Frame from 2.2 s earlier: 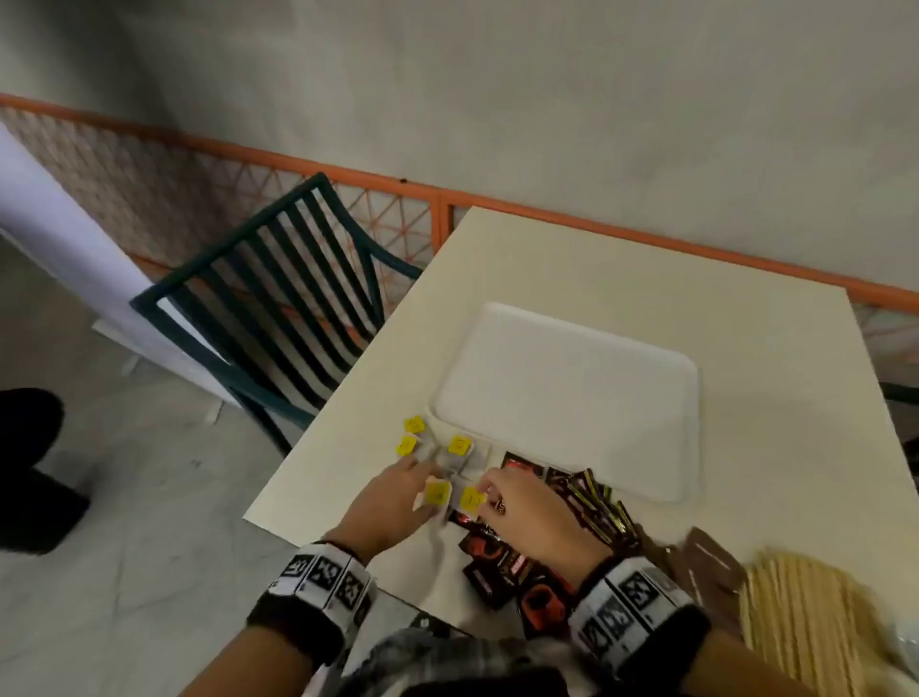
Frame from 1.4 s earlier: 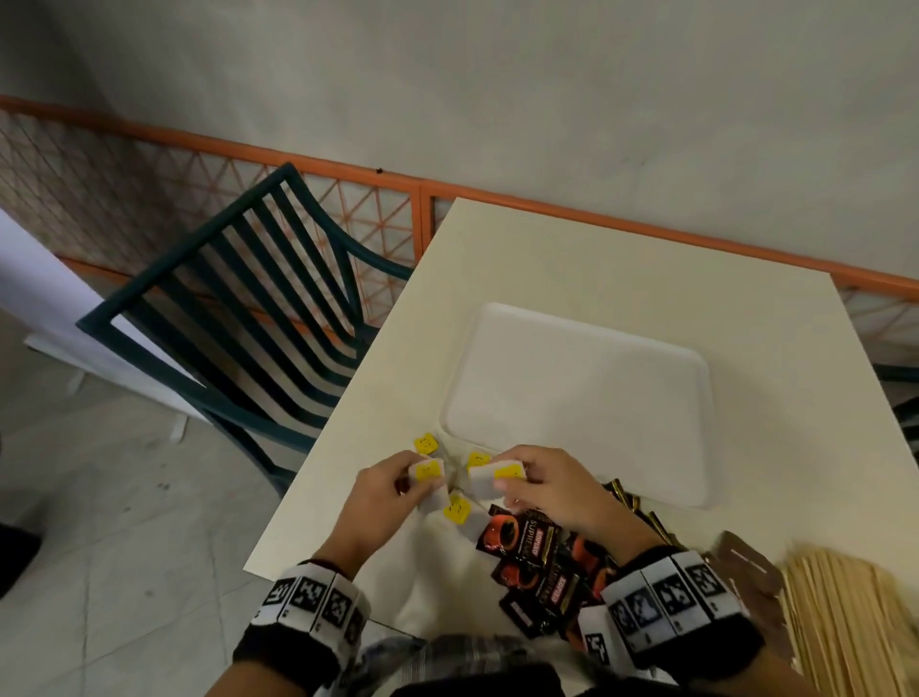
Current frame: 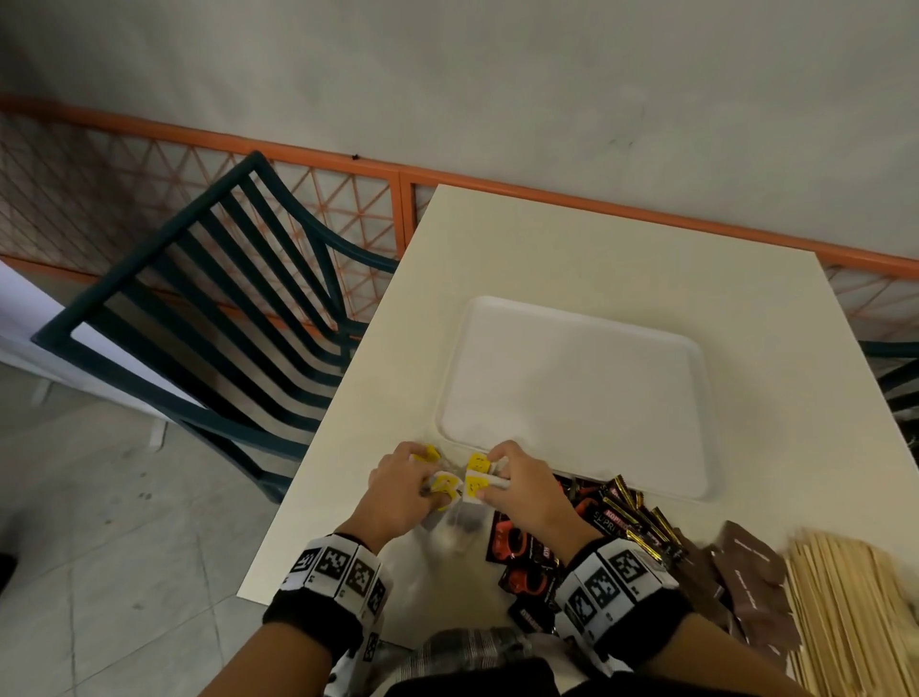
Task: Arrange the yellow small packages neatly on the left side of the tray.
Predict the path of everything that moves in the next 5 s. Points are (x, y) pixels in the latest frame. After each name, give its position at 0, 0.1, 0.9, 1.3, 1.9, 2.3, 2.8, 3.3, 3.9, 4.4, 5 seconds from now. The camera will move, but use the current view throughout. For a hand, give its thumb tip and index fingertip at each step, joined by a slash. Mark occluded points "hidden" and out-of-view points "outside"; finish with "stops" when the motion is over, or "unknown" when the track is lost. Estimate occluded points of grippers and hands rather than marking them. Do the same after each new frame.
bunch of yellow-tagged tea bags: (444, 489) (444, 488) (426, 491) (398, 475) (404, 477) (418, 466) (547, 453) (533, 457) (413, 390) (426, 366) (439, 343)
yellow-tagged tea bag: hidden hidden hidden hidden hidden hidden hidden hidden (518, 366) (488, 329) (486, 310)
left hand: (450, 494)/(449, 473) (450, 494)/(451, 465) (431, 505)/(438, 482) (410, 469)/(405, 456) (419, 472)/(421, 456) (430, 459)/(430, 428) (541, 424)/(555, 427) (535, 444)/(536, 429) (414, 377)/(422, 372) (427, 364)/(433, 352) (448, 330)/(446, 338)
right hand: (479, 488)/(488, 458) (480, 488)/(495, 459) (477, 473)/(480, 467) (445, 553)/(453, 529) (433, 545)/(444, 519) (498, 494)/(509, 479) (550, 445)/(545, 435) (554, 450)/(560, 439) (521, 362)/(522, 358) (506, 379)/(488, 356) (488, 345)/(478, 325)

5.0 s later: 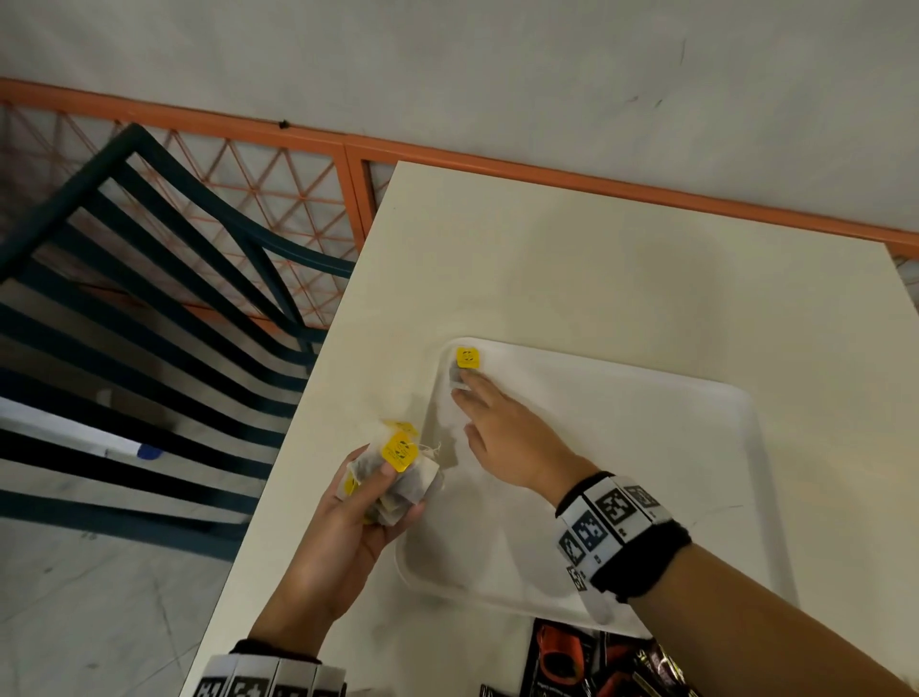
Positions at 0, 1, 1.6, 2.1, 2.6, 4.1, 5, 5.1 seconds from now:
bunch of yellow-tagged tea bags: (391, 476) (413, 490) (392, 481) (406, 480) (404, 479) (382, 475) (379, 482) (381, 484)
yellow-tagged tea bag: hidden (428, 453) (503, 393) (507, 374) (498, 369) stops
left hand: (399, 475)/(406, 437) (428, 498)/(433, 460) (407, 480)/(406, 438) (415, 476)/(417, 437) (414, 474)/(418, 437) (392, 471)/(395, 447) (401, 471)/(406, 441) (402, 475)/(408, 442)
right hand: (469, 420)/(455, 386) (424, 434)/(424, 435) (512, 372)/(517, 359) (505, 410)/(492, 381) (495, 403)/(486, 373) (469, 441)/(447, 421) (413, 469)/(419, 454) (414, 473)/(419, 465)

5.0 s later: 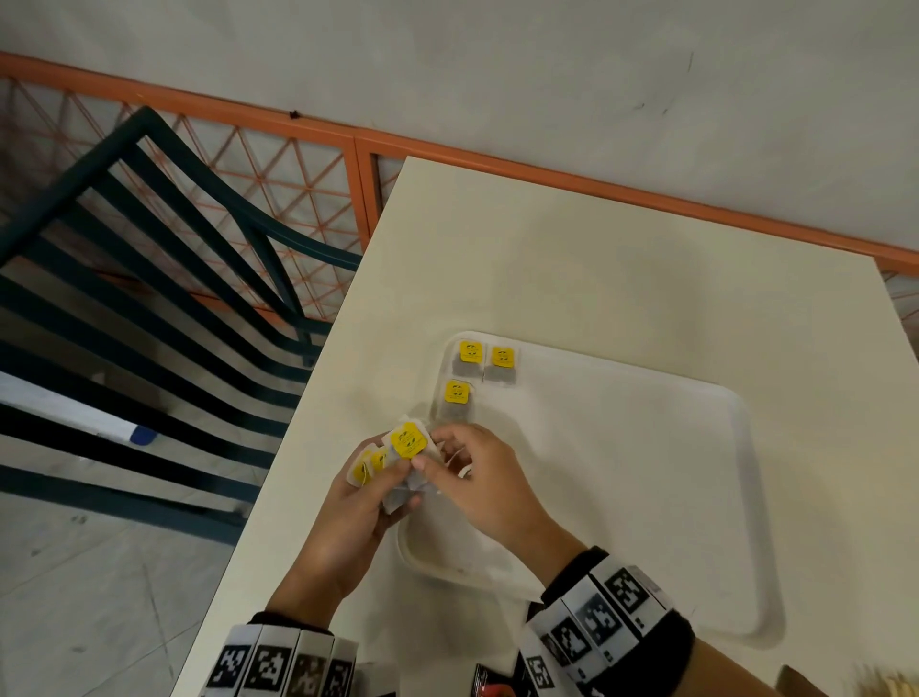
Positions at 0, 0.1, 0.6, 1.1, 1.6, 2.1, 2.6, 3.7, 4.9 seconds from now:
bunch of yellow-tagged tea bags: (385, 467) (387, 468) (391, 470) (394, 470) (396, 463) (370, 470) (363, 481) (365, 491) (393, 521)
yellow-tagged tea bag: (411, 444) (416, 447) (485, 416) (489, 405) stops
yellow-tagged tea bag: hidden hidden hidden hidden (428, 462) (424, 467) (417, 493) (440, 450) (440, 454)
left hand: (407, 457)/(412, 428) (408, 460)/(414, 429) (395, 465)/(407, 435) (398, 463)/(408, 434) (409, 463)/(412, 431) (397, 452)/(397, 437) (406, 488)/(397, 444) (374, 472)/(389, 452) (429, 512)/(433, 492)
right hand: (418, 456)/(423, 442) (418, 459)/(423, 452) (496, 426)/(500, 426) (497, 411)/(508, 413) (438, 432)/(443, 447) (435, 494)/(430, 479) (437, 473)/(412, 495) (449, 429)/(464, 448) (436, 528)/(444, 519)

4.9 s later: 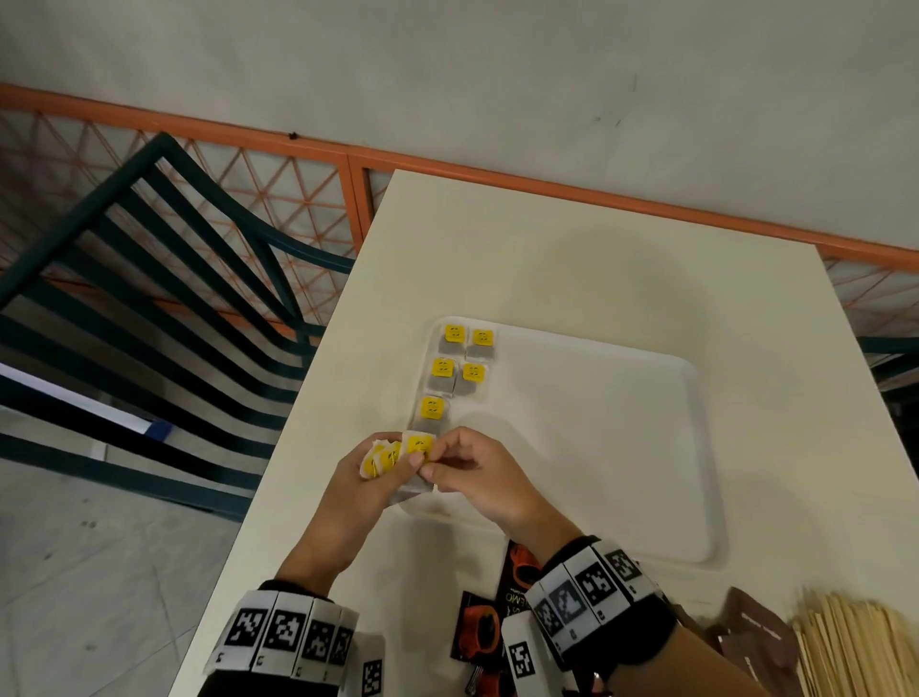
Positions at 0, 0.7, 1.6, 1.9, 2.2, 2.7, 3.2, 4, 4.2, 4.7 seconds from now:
bunch of yellow-tagged tea bags: (388, 461) (379, 461) (365, 485) (356, 483) (365, 483) hidden hidden hidden hidden hidden
yellow-tagged tea bag: (418, 453) (458, 418) stops
yellow-tagged tea bag: hidden (392, 456) (424, 464) (420, 453) stops
yellow-tagged tea bag: hidden hidden hidden hidden hidden (397, 482) (458, 452) stops
yellow-tagged tea bag: hidden hidden hidden hidden hidden (380, 519) (396, 495) (407, 518) (399, 536) (428, 495)
left hand: (417, 452)/(420, 439) (389, 453)/(398, 439) (383, 473)/(390, 464) (364, 476)/(378, 461) (375, 478)/(382, 460) (396, 470)/(409, 468) (399, 485)/(404, 473) (408, 498)/(407, 477) (407, 498)/(404, 474) (402, 540)/(406, 537)
right hand: (424, 470)/(430, 460) (465, 421)/(473, 416) (427, 468)/(425, 467) (421, 456)/(437, 450) (424, 449)/(443, 449) (415, 487)/(416, 476) (463, 462)/(471, 464) (424, 499)/(416, 481) (415, 523)/(420, 514) (434, 485)/(447, 482)

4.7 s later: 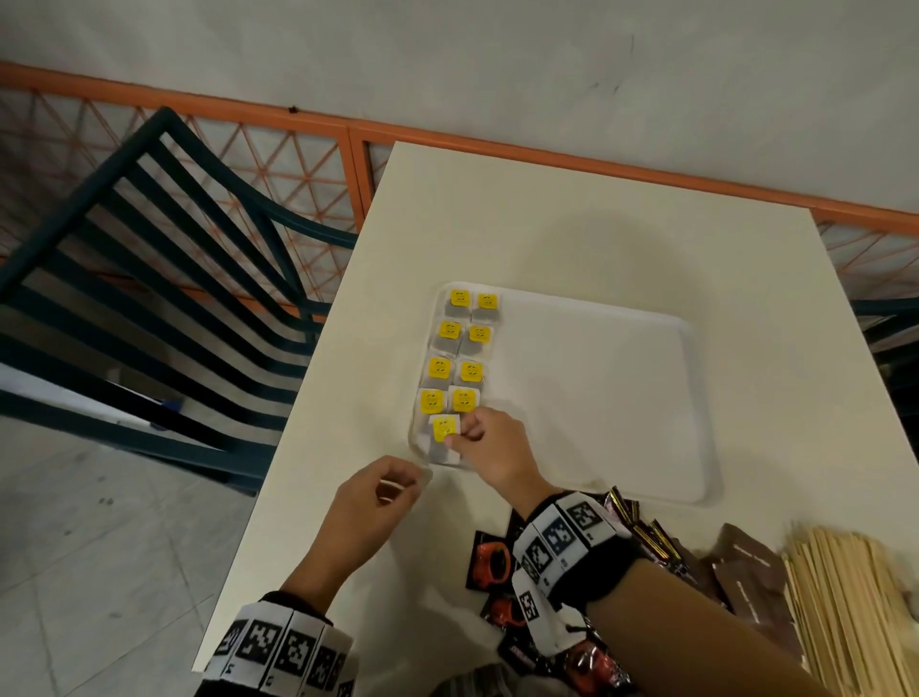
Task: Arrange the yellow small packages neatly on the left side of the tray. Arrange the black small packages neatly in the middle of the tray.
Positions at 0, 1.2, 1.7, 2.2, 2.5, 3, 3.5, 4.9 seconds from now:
bunch of black coffee sachets: (492, 562) (546, 553) (544, 544) (501, 510) (492, 491) (562, 541) (540, 516) (514, 483)
bunch of black coffee sachets: (636, 527) (606, 548) (596, 555) (626, 545) (631, 548) hidden hidden hidden
left hand: (419, 484)/(423, 479) (536, 584)/(527, 564) (535, 566)/(537, 548) (512, 524)/(512, 513) (500, 493)/(517, 462) (599, 576)/(593, 545) (587, 549)/(575, 499) (535, 484)/(544, 455)
right hand: (446, 437)/(458, 434) (587, 583)/(606, 498) (572, 583)/(576, 505) (614, 518)/(617, 506) (617, 526)/(603, 506) (549, 532)/(546, 479) (580, 485)/(539, 452) (495, 529)/(478, 413)

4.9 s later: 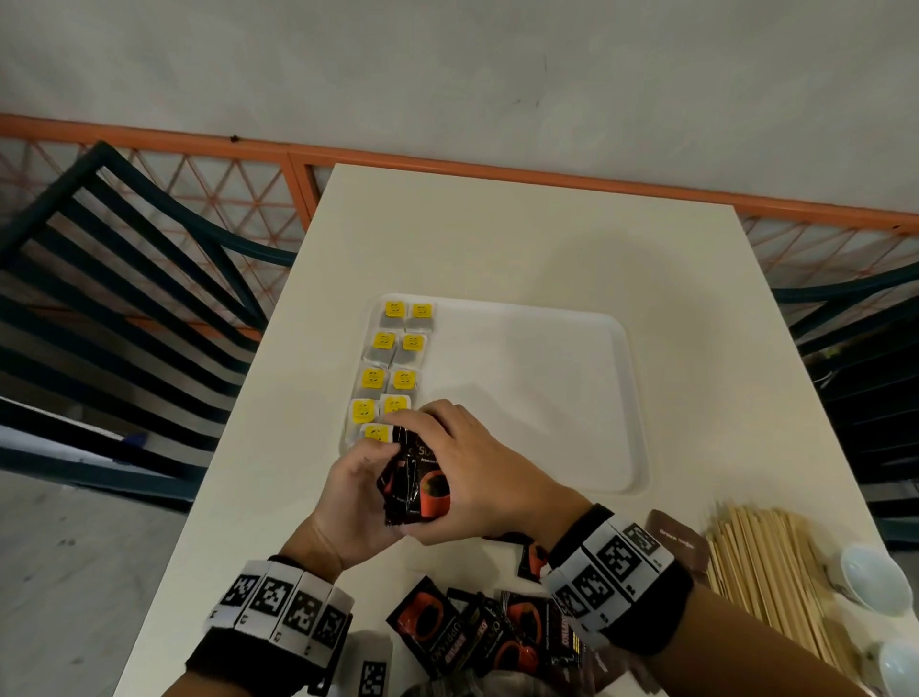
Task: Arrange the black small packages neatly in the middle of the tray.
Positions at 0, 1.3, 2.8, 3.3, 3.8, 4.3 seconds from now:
bunch of black coffee sachets: (414, 480) (394, 400) (385, 385) (387, 374) (391, 384) (396, 383)
black coffee sachet: hidden (410, 377) (449, 302) (447, 287) stops
black coffee sachet: hidden hidden (405, 376) (420, 363) (491, 317) (488, 315)
left hand: (420, 477)/(446, 451) (407, 403)/(404, 366) (404, 386)/(398, 365) (408, 365)/(408, 351) (411, 382)/(409, 364) (412, 377)/(413, 359)
right hand: (401, 527)/(383, 415) (410, 389)/(428, 345) (469, 317)/(480, 309) (439, 375)/(435, 376) (502, 332)/(501, 331) (500, 325)/(503, 328)

